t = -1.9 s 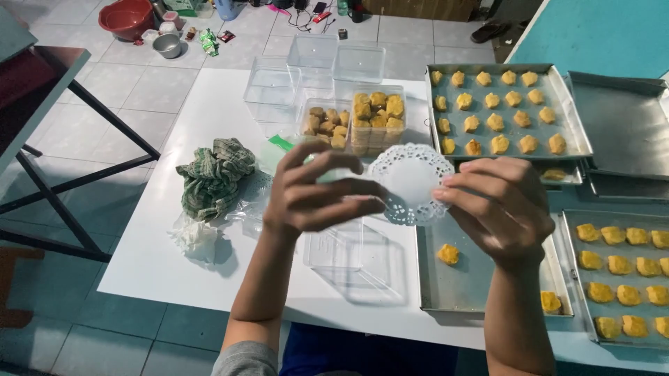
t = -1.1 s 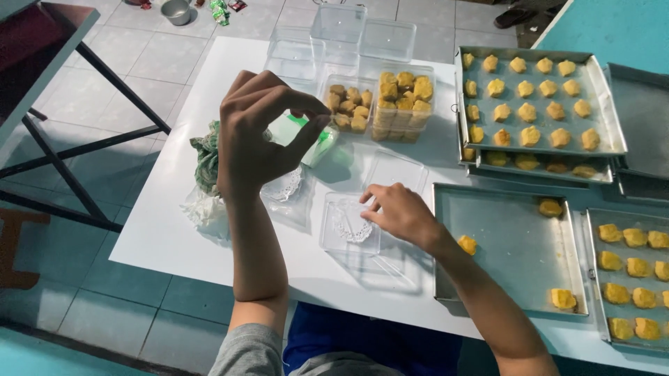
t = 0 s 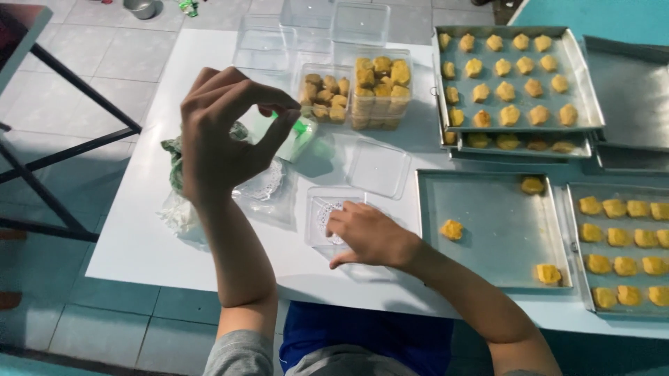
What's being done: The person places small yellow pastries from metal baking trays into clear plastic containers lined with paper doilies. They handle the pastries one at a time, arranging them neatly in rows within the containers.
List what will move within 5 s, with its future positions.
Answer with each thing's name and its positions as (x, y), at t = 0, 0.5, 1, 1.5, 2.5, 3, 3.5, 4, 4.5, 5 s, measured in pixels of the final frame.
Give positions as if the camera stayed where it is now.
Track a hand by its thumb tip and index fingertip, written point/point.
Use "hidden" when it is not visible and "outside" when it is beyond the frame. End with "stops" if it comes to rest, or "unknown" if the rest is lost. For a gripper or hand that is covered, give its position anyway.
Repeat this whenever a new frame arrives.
white paper doily: (330, 222) (366, 224) stops
clear plastic container: (336, 218) (370, 219) stops
small yellow pastry: (452, 230) (452, 230) (452, 230) (459, 221) (351, 205) stops
small yellow pastry: (532, 185) (532, 185) (532, 185) (532, 185) (532, 185) (532, 185) (532, 185) (532, 185) (535, 188) (519, 196)
left hand: (295, 102)/(289, 110) (309, 110)/(303, 117) (354, 197)/(338, 171) (367, 251)/(357, 213) (363, 261)/(364, 240) (362, 260)/(363, 239) (362, 260)/(362, 240) (368, 258)/(368, 236) (362, 252)/(365, 247) (360, 251)/(362, 247)
right hand: (333, 270)/(333, 237) (386, 251)/(391, 248) (463, 251)/(470, 223) (456, 236)/(463, 218) (358, 216)/(360, 204) (360, 215)/(361, 203) (358, 214)/(358, 200) (539, 189)/(544, 177) (522, 198)/(530, 182) (516, 215)/(522, 183)

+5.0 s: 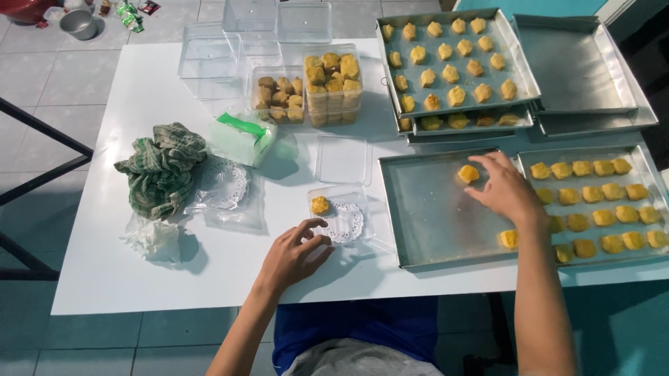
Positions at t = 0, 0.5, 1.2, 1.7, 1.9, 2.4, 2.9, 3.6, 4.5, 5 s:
small yellow pastry: (468, 173) (416, 175) (330, 198) stops
small yellow pastry: (509, 239) (509, 239) (509, 239) (509, 239) (509, 239) (509, 239) (507, 236) (504, 232) (355, 193) hidden
left hand: (328, 249)/(329, 244) (333, 251)/(327, 229) (320, 209)/(320, 190) (317, 205)/(321, 186) (317, 205)/(323, 186) (318, 205)/(323, 186) (333, 175)/(343, 177) (304, 161)/(319, 169) (331, 214)/(330, 193) (330, 209)/(328, 194)
right hand: (470, 192)/(471, 161) (419, 191)/(418, 168) (351, 199)/(347, 204) (349, 196)/(348, 207) (347, 197)/(347, 206) (347, 201)/(346, 204) (461, 208)/(467, 185) (502, 239)/(508, 227) (358, 205)/(360, 188) (352, 193)/(355, 197)

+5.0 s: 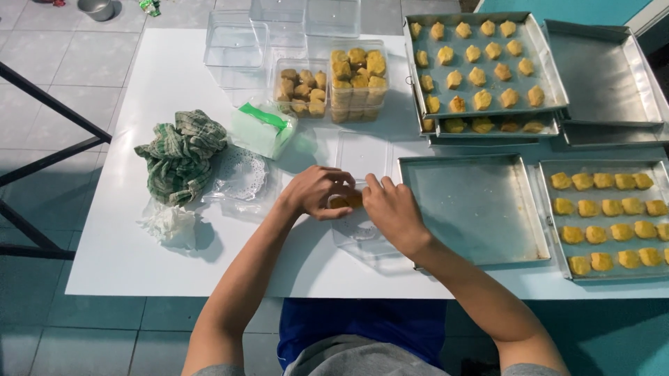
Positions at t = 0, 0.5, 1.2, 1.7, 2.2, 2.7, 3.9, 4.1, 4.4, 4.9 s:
left hand: (354, 214)/(351, 198) (342, 210)/(367, 164) (336, 201)/(352, 182) (339, 198)/(353, 181) (342, 195)/(356, 181) (344, 198)/(358, 182) (343, 195)/(359, 181) (344, 196)/(358, 180) (344, 197)/(359, 181) (343, 205)/(356, 183)
right hand: (374, 197)/(377, 202) (380, 197)/(380, 204) (385, 200)/(382, 208) (384, 196)/(383, 206) (384, 202)/(387, 219) (384, 199)/(387, 215) (387, 193)/(388, 212) stops

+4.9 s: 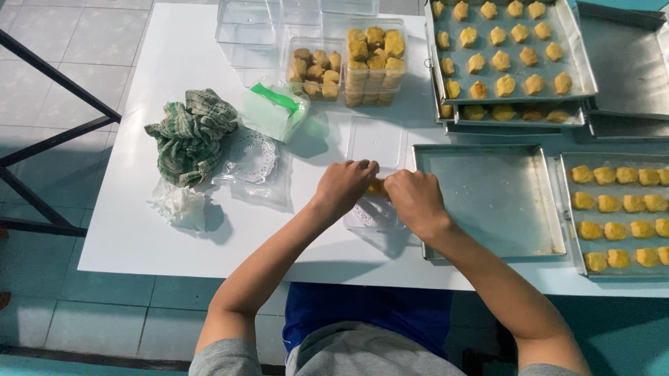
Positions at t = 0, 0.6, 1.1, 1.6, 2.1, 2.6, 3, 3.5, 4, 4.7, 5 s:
left hand: (352, 193)/(366, 171) (352, 196)/(365, 172) (352, 192)/(364, 172) (349, 192)/(364, 171) (351, 188)/(365, 171) (351, 190)/(363, 173) (349, 196)/(362, 172) (366, 177)/(373, 144) (344, 126)/(348, 130) (355, 145)/(354, 142) (352, 139)/(354, 138)
right hand: (403, 184)/(402, 198) (402, 192)/(403, 202) (401, 191)/(399, 202) (401, 188)/(402, 201) (401, 188)/(402, 201) (401, 188)/(400, 198) (394, 191)/(395, 199) (386, 190)/(392, 187) (417, 170)/(419, 166) (356, 144)/(351, 139) (357, 141)/(354, 142)

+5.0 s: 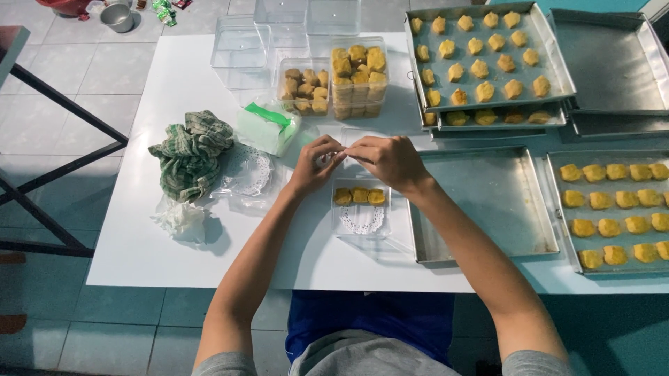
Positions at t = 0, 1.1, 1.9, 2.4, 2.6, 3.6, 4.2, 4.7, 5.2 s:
metal baking tray: (480, 204) (480, 204) (480, 204) (486, 210) (495, 212) (655, 71) (610, 67) (606, 69) (604, 69)
left hand: (347, 153)/(349, 152) (345, 150)/(349, 163) (344, 151)/(348, 165) (344, 149)/(348, 164) (343, 150)/(349, 165) (332, 147)/(338, 164) (337, 153)/(342, 164) stops
right hand: (351, 154)/(349, 155) (516, 196)/(515, 191) (552, 217)/(559, 213) (560, 221)/(558, 238) (573, 226)/(572, 242) outside (659, 80)/outside (660, 84)/outside outside

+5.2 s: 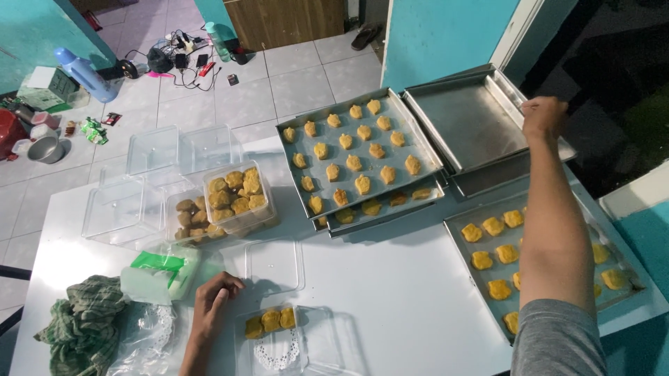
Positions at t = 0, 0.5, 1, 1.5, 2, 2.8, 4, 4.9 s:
metal baking tray: (470, 121) (477, 122) (475, 107) stops
metal baking tray of pastries: (528, 261) (528, 261) (535, 243) (520, 240) (439, 274) (411, 259) stops
small yellow pastry: (471, 233) (471, 233) (471, 233) (471, 233) (471, 233) (356, 233) (285, 315) (284, 322)
left hand: (224, 290)/(243, 291) (227, 285)/(246, 287) (207, 271)/(216, 293) outside (281, 375)/(280, 367) (298, 341)/(262, 284) (293, 334)/(262, 279) (296, 338)/(263, 279)
right hand: (535, 110)/(522, 105) (536, 120)/(535, 119) (623, 233)/(629, 223) (597, 240)/(595, 231) (516, 267)/(513, 255) (361, 242)/(364, 225) (285, 323)/(297, 308) (325, 259)/(319, 253)

